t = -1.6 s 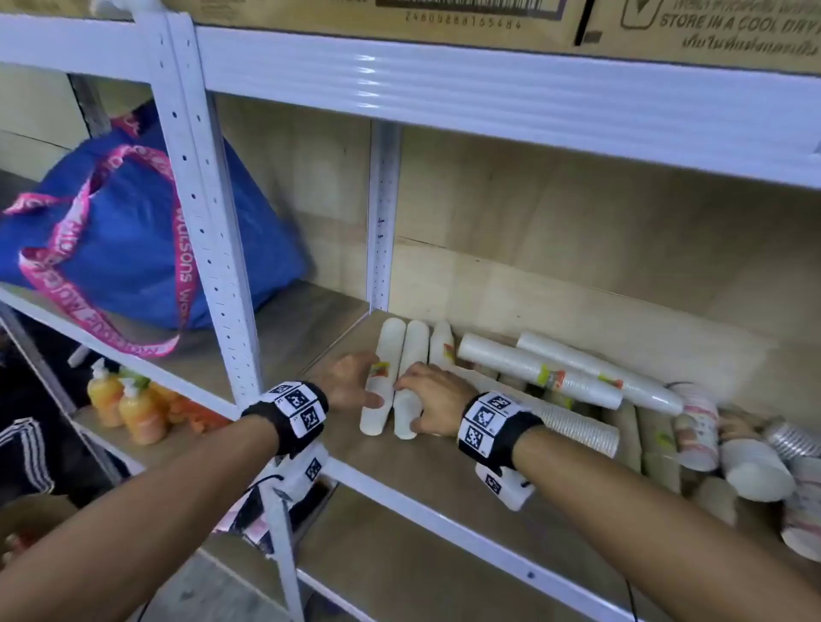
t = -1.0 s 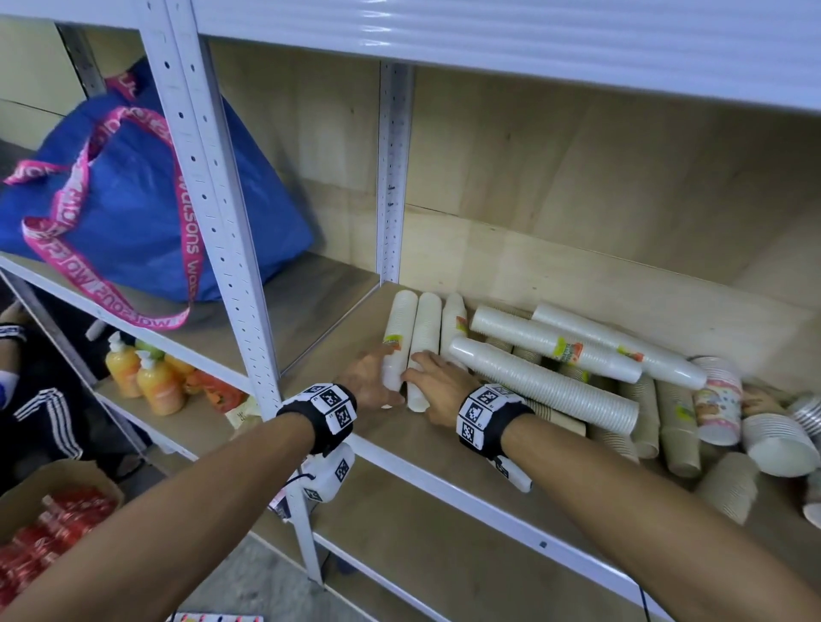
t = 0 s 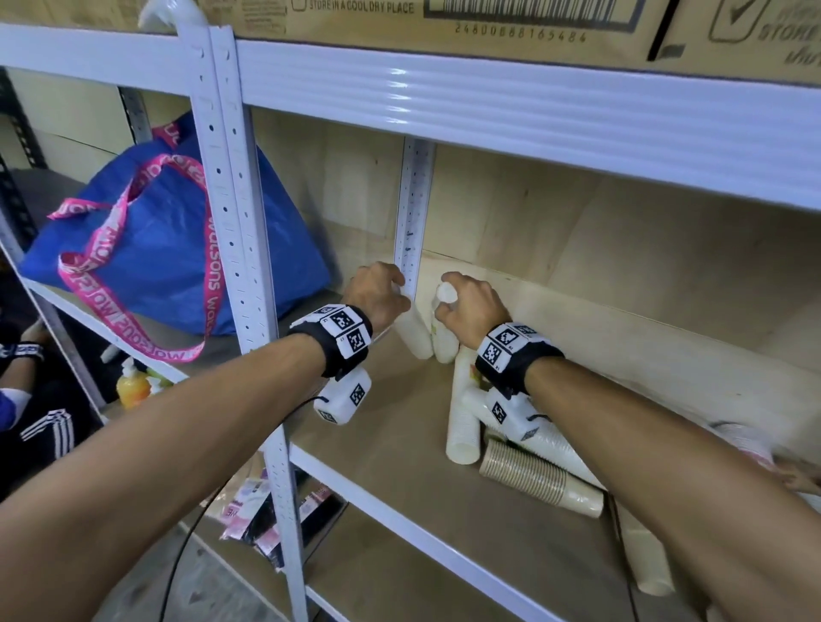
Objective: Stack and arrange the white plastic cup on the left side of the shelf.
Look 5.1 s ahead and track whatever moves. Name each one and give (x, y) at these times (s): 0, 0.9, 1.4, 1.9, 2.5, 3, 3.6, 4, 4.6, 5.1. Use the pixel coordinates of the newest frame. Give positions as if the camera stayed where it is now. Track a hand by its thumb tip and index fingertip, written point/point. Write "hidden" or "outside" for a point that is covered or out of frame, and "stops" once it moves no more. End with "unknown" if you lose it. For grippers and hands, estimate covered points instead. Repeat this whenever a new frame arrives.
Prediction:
tall sleeve of white plastic cups: (409, 326) (409, 277) (408, 279) (410, 284) (410, 286) (407, 289) (445, 297) stops
tall sleeve of white plastic cups: (445, 323) (436, 278) (433, 278) (435, 283) (436, 286) (434, 287) (468, 293) stops
tall sleeve of white plastic cups: (545, 440) (545, 440) (545, 440) (545, 440) (545, 440) (545, 440) (545, 440) (545, 440) (566, 448) (563, 447)
left hand: (401, 297)/(401, 279) (426, 241)/(423, 233) (429, 243)/(421, 232) (429, 248)/(417, 243) (426, 245)/(422, 240) (423, 247)/(418, 243) (474, 240)/(473, 222) (539, 325)/(535, 310) (500, 419)/(507, 396) (494, 428)/(502, 399)
right hand: (446, 303)/(445, 284) (434, 249)/(444, 239) (431, 248)/(444, 235) (435, 251)/(447, 238) (438, 255)/(442, 248) (433, 256)/(441, 243) (476, 266)/(491, 239) (559, 332)/(574, 304) (614, 428)/(630, 397) (609, 445)/(618, 417)

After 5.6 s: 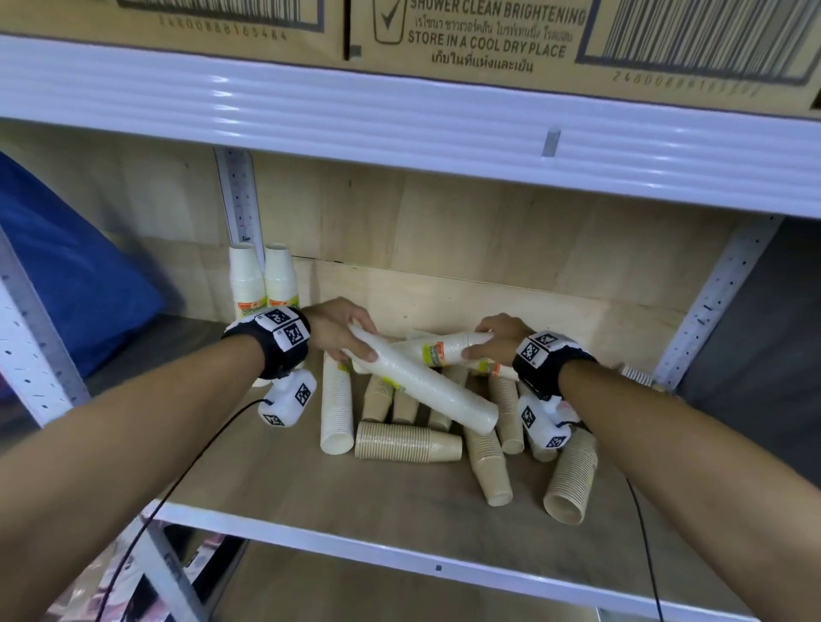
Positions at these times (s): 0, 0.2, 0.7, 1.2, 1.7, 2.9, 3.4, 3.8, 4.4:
tall sleeve of white plastic cups: (421, 380) (406, 363) (330, 294) (224, 306) (215, 329) (214, 336) (215, 336) (228, 332) (228, 332)
tall sleeve of white plastic cups: (430, 353) (424, 337) (379, 298) (284, 305) (249, 333) (220, 333) (211, 333) (248, 309) (248, 309)
left hand: (376, 359)/(376, 338) (377, 319)/(379, 302) (328, 230)/(325, 203) (245, 244)/(238, 220) (239, 281)/(233, 257) (237, 272)/(232, 256) (239, 269)/(232, 255) (280, 222)/(274, 208) (381, 308)/(374, 290)
right hand: (462, 353)/(474, 335) (453, 323)/(463, 304) (379, 245)/(382, 211) (289, 247)/(289, 217) (261, 286)/(258, 257) (257, 274)/(252, 263) (254, 274)/(252, 256) (303, 248)/(308, 225) (452, 312)/(467, 289)

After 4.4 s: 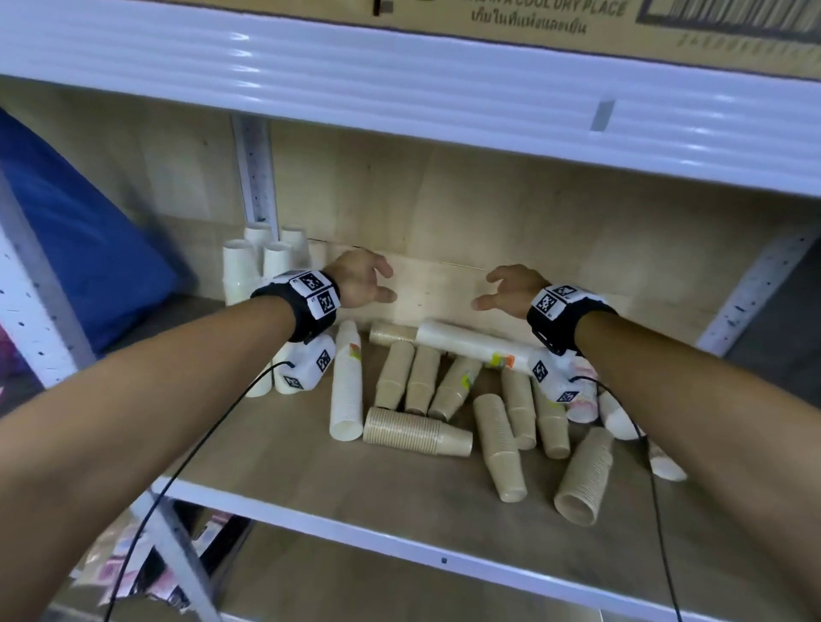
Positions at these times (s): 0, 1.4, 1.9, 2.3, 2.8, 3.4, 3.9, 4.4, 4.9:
tall sleeve of white plastic cups: (346, 381) (349, 378) (355, 322) (328, 292) (291, 332) (287, 351) (283, 355) (282, 353) (246, 351)
tall sleeve of white plastic cups: (481, 348) (481, 346) (468, 315) (412, 289) (323, 338) (319, 350) (316, 354) (315, 353) (275, 350)
left hand: (397, 295)/(390, 277) (360, 393)/(347, 348) (353, 358)/(337, 322) (337, 340)/(322, 297) (304, 380)/(287, 325) (302, 351)/(286, 306) (300, 280)/(294, 262) (296, 283)/(297, 265) (254, 271)/(261, 257)
right hand: (469, 303)/(486, 280) (524, 372)/(534, 350) (490, 306)/(499, 278) (405, 245)/(404, 202) (321, 287)/(323, 248) (315, 286)/(321, 262) (314, 284)/(320, 268) (307, 281)/(313, 265) (273, 276)/(282, 262)

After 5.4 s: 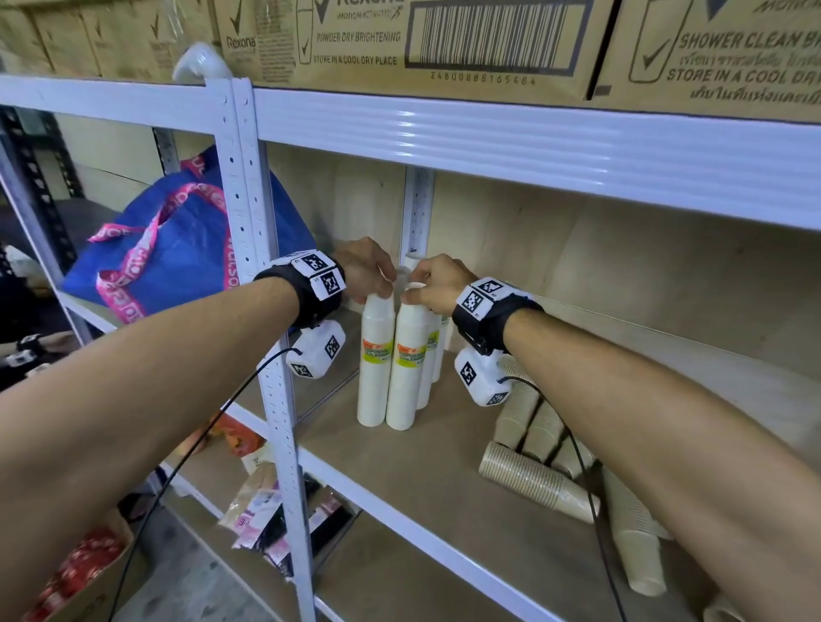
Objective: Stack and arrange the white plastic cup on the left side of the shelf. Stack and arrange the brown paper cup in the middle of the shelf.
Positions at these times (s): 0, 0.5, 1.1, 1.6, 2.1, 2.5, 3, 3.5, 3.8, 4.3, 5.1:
tall sleeve of white plastic cups: (376, 355) (380, 334) stops
tall sleeve of white plastic cups: (408, 357) (414, 319) stops
stack of brown paper cups: (514, 415) (514, 415) (514, 415) (514, 415) (519, 412) (523, 413) (511, 398) (483, 377) (479, 368) (479, 367) (483, 361)
stack of brown paper cups: (539, 482) (539, 482) (539, 482) (539, 482) (532, 478) (531, 479) (529, 451) (519, 404) (511, 377) (505, 374) (507, 368)
left hand: (388, 295)/(393, 284) (426, 255)/(427, 245) (526, 332)/(526, 317) (525, 411)/(521, 378) (528, 440)/(513, 391) (513, 445)/(518, 400) (503, 405)/(493, 386) (496, 344)/(500, 327) (486, 340)/(489, 327) (484, 346)/(481, 338) (481, 334)/(479, 336)
right hand: (401, 297)/(409, 284) (420, 276)/(432, 270) (534, 347)/(546, 331) (549, 453)/(560, 432) (552, 494)/(564, 473) (544, 506)/(559, 471) (548, 457)/(556, 435) (529, 386)/(533, 366) (513, 363)/(517, 339) (503, 362)/(504, 347) (497, 346)/(502, 339)

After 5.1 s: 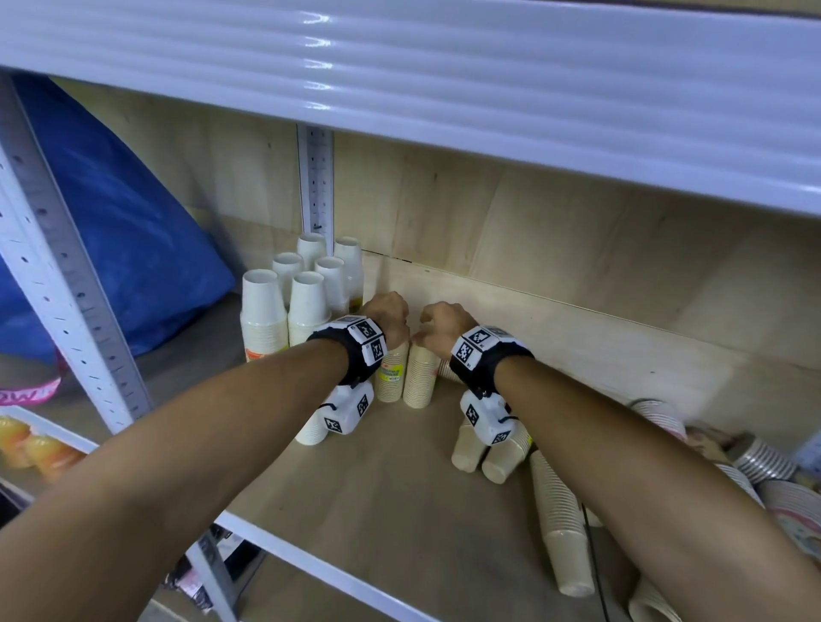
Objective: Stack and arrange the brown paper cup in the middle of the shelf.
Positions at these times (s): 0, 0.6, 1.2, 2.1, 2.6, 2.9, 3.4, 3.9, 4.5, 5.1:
stack of brown paper cups: (471, 442) (471, 442) (471, 442) (471, 442) (471, 442) (471, 442) (480, 441) (481, 432) (473, 425) (481, 432)
stack of brown paper cups: (508, 454) (508, 454) (508, 454) (508, 454) (508, 454) (508, 454) (512, 454) (511, 444) (512, 442) (514, 433)
left hand: (399, 324)/(397, 326) (398, 323)/(394, 324) (400, 324)/(395, 321) (403, 320)/(404, 315) (484, 311)/(479, 282) (495, 377)/(488, 345) (484, 449)/(483, 418) (482, 468)/(482, 425) (457, 441)/(456, 412) (494, 381)/(494, 355)
right hand: (417, 338)/(422, 328) (415, 337)/(426, 324) (423, 341)/(421, 319) (431, 344)/(437, 307) (487, 390)/(485, 347) (510, 445)/(505, 397) (506, 491)/(505, 461) (502, 497)/(495, 439) (497, 479)/(489, 445) (513, 392)/(523, 382)

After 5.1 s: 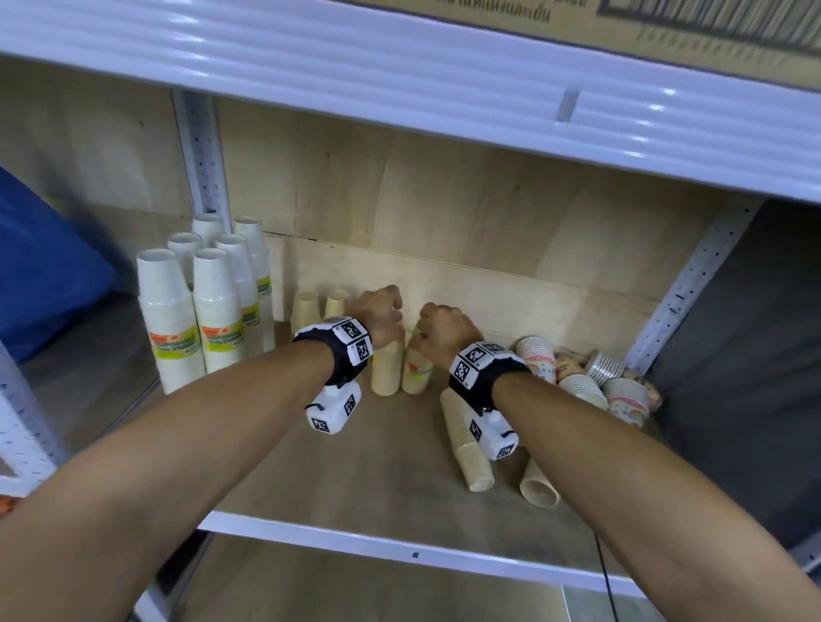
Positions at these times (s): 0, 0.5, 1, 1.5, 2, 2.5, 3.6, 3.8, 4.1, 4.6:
stack of brown paper cups: (387, 362) (393, 363) (393, 363) (392, 361) (391, 361) (388, 359) (296, 370) (293, 370) (290, 368) (291, 387)
stack of brown paper cups: (417, 363) (423, 365) (422, 364) (421, 365) (421, 365) (420, 364) (327, 364) (325, 366) (325, 360) (330, 372)
left hand: (402, 334)/(399, 312) (407, 328)/(408, 311) (408, 322)/(402, 307) (412, 318)/(402, 306) (407, 320)/(401, 319) (402, 319)/(398, 308) (302, 313)/(298, 312) (302, 320)/(294, 316) (301, 307)/(300, 299) (383, 309)/(385, 284)
right hand: (418, 341)/(426, 332) (427, 332)/(429, 331) (426, 328)/(435, 334) (425, 328)/(430, 335) (426, 328)/(430, 336) (424, 329)/(427, 333) (331, 325)/(332, 324) (326, 323)/(330, 328) (338, 321)/(338, 315) (409, 343)/(416, 325)

